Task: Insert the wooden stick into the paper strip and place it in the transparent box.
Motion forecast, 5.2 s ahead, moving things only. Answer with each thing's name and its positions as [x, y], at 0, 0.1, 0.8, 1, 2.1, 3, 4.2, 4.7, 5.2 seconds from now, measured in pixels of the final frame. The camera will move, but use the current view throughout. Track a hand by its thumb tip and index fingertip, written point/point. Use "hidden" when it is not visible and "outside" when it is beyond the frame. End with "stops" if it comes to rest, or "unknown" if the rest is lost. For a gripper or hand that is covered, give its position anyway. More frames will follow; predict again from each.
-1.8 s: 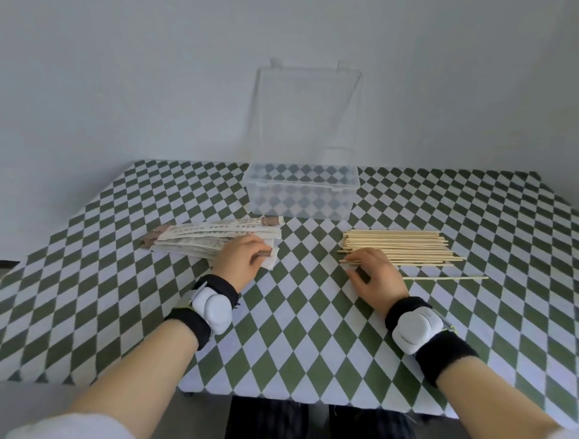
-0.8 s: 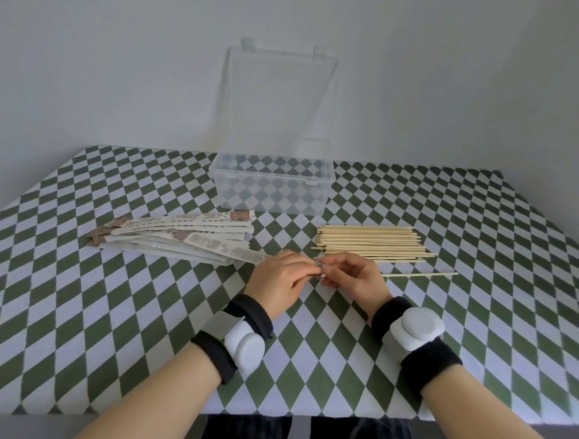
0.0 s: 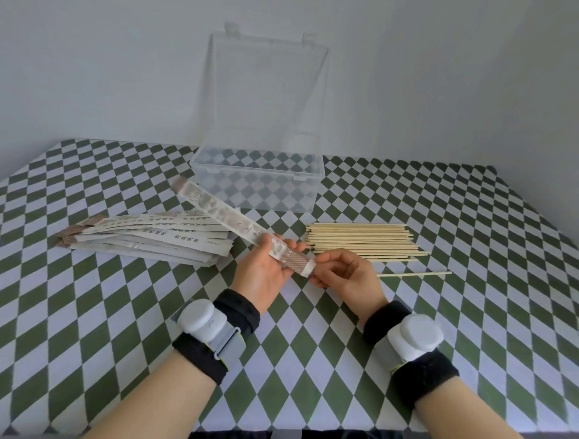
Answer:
patterned paper sleeve: [242, 225] [226, 228] [236, 225] [218, 220] [223, 226] [214, 221] [232, 220] [236, 222] [242, 225]
pair of wooden chopsticks: [399, 274] [399, 274] [387, 266] [369, 263] [358, 277] [342, 279] [314, 257] [287, 244] [261, 232]
left hand: [270, 232]/[284, 237] [261, 231]/[273, 235] [274, 242]/[273, 229] [269, 240]/[267, 228] [268, 239]/[264, 233] [270, 241]/[265, 228] [279, 237]/[278, 228] stops
right hand: [314, 268]/[314, 261] [331, 267]/[327, 259] [360, 260]/[358, 259] [341, 257]/[339, 255] [336, 271]/[336, 269] [316, 269]/[304, 249] [322, 257]/[320, 260] [325, 257]/[320, 256] [329, 257]/[318, 265]

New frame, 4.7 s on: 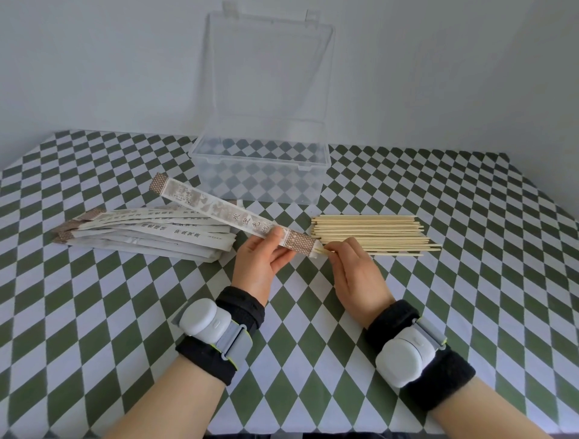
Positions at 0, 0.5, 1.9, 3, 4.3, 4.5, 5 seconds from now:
patterned paper sleeve: [235, 215] [242, 218] [250, 221] [271, 127] [261, 177] stops
pair of wooden chopsticks: [289, 238] [261, 226] hidden hidden hidden hidden hidden
patterned paper sleeve: hidden hidden hidden hidden [153, 235] [147, 230] [209, 222]
left hand: [276, 225]/[280, 219] [276, 227]/[277, 218] [288, 235]/[291, 229] [263, 218]/[282, 223] [220, 250]/[229, 233] [214, 233]/[221, 226] [286, 221]/[293, 221]
right hand: [330, 251]/[324, 249] [334, 251]/[322, 259] [328, 262]/[319, 261] [313, 136]/[315, 141] [329, 243]/[324, 239] [322, 249]/[316, 244] [311, 245]/[309, 241]

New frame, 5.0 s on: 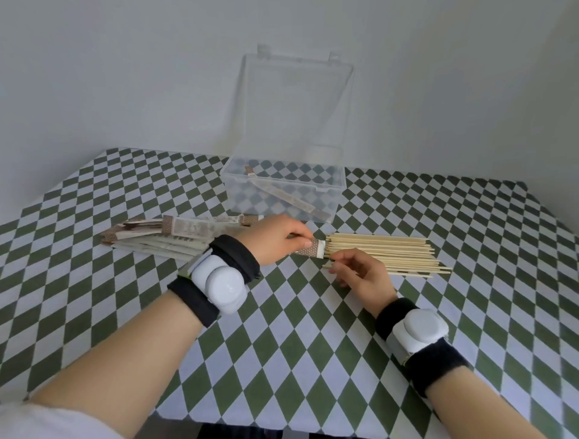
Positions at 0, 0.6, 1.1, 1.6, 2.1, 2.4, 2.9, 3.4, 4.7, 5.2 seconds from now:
patterned paper sleeve: [242, 235] [278, 268] [280, 240] [270, 227] [279, 220] [279, 224] [252, 227] [251, 229] [244, 232] [242, 226]
pair of wooden chopsticks: hidden hidden hidden hidden hidden hidden [387, 272] [384, 275] [370, 281] [376, 282]
left hand: [310, 238]/[316, 239] [289, 239]/[297, 250] [322, 250]/[327, 245] [313, 241]/[317, 234] [322, 253]/[325, 237] [319, 250]/[322, 243] [303, 243]/[302, 240] [302, 242]/[301, 238] [289, 238]/[293, 238] [293, 239]/[296, 236]
right hand: [332, 262]/[330, 258] [353, 258]/[348, 262] [361, 256]/[356, 258] [342, 265]/[338, 273] [335, 271]/[334, 280] [335, 271]/[333, 278] [374, 268]/[371, 265] [370, 270]/[364, 265] [349, 273]/[344, 266] [352, 275]/[348, 270]

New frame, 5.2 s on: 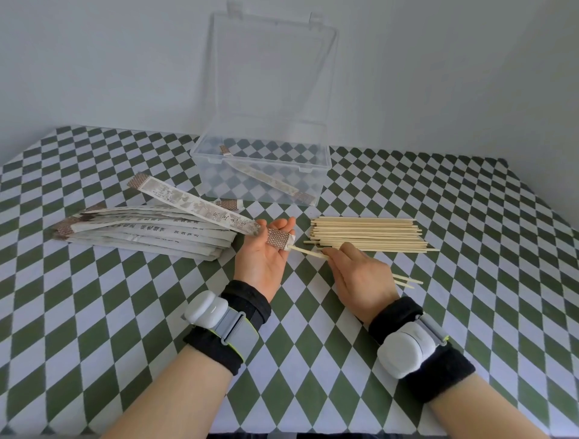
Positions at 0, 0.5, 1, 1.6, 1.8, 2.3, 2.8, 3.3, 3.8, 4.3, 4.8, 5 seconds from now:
patterned paper sleeve: [210, 212] [206, 214] [203, 207] [213, 206] [223, 188] [235, 192] [234, 192] [221, 201] [238, 211] [232, 208] [239, 209] [238, 214]
pair of wooden chopsticks: [356, 266] [359, 257] [356, 259] [364, 256] [365, 255] [365, 256] [364, 256] [367, 256] [356, 256] [326, 245] [308, 240] [298, 237]
left hand: [268, 224]/[271, 220] [267, 225]/[268, 223] [272, 224]/[271, 223] [285, 240]/[278, 217] [287, 231]/[284, 211] [287, 230]/[289, 220] [289, 230]/[289, 221] [297, 235]/[295, 226] [296, 230]/[298, 224] [295, 229]/[295, 224] [295, 228]/[297, 226] [277, 222]/[279, 216]
right hand: [331, 260]/[327, 255] [345, 258]/[330, 236] [340, 260]/[326, 239] [350, 258]/[330, 235] [348, 253]/[333, 236] [346, 252]/[331, 237] [345, 253]/[330, 237] [347, 251]/[336, 234] [345, 256]/[334, 237] [341, 247]/[337, 243] [335, 252]/[328, 244] [342, 249]/[336, 246]

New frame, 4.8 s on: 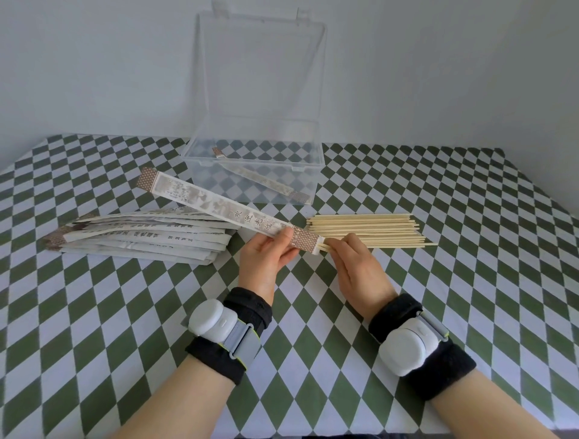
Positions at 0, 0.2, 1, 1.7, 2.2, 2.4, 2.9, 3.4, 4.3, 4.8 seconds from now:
patterned paper sleeve: [230, 211] [230, 216] [250, 218] [249, 219] [250, 225] [270, 146] [261, 162] [257, 168] [260, 175] [260, 175]
pair of wooden chopsticks: [303, 239] [292, 236] [266, 226] hidden hidden hidden hidden hidden hidden hidden
left hand: [288, 228]/[290, 225] [270, 223]/[272, 216] [291, 228]/[295, 225] [297, 236]/[300, 228] [295, 234]/[298, 231] [272, 210]/[290, 215] [263, 215]/[281, 221] [261, 215]/[279, 221] [250, 211]/[263, 211] [205, 212]/[205, 199]
right hand: [330, 250]/[323, 242] [337, 246]/[332, 244] [337, 252]/[321, 239] [327, 253]/[320, 246] [326, 248]/[321, 247] [345, 177]/[340, 175] [307, 154]/[310, 160] [290, 145]/[314, 174] [328, 115]/[304, 144] [325, 231]/[311, 248]

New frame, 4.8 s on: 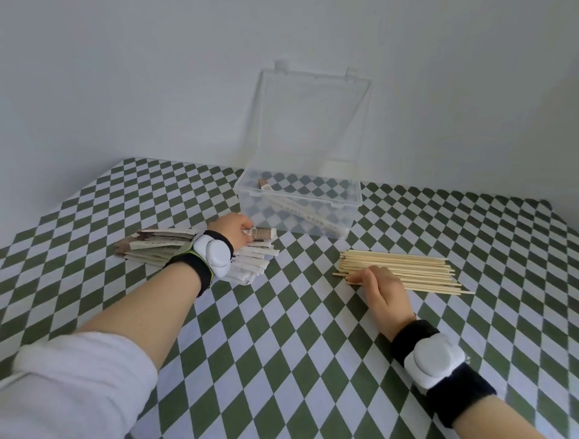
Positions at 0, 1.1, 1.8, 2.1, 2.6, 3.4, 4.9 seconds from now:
patterned paper sleeve: [208, 234] [311, 240] [307, 240] [292, 236] [282, 232] [275, 240] [267, 239]
pair of wooden chopsticks: hidden hidden hidden hidden [409, 287] [404, 293] [386, 308]
left hand: [250, 235]/[251, 223] [347, 262]/[350, 252] [334, 254]/[336, 253] [322, 253]/[325, 260] [316, 252]/[316, 259] [310, 256]/[310, 259] [309, 254]/[309, 253]
right hand: [363, 268]/[347, 283] [378, 279]/[375, 274] [357, 295]/[355, 292] [355, 288]/[354, 287] [401, 282]/[393, 277] [390, 286]/[384, 284] [367, 299]/[351, 278]

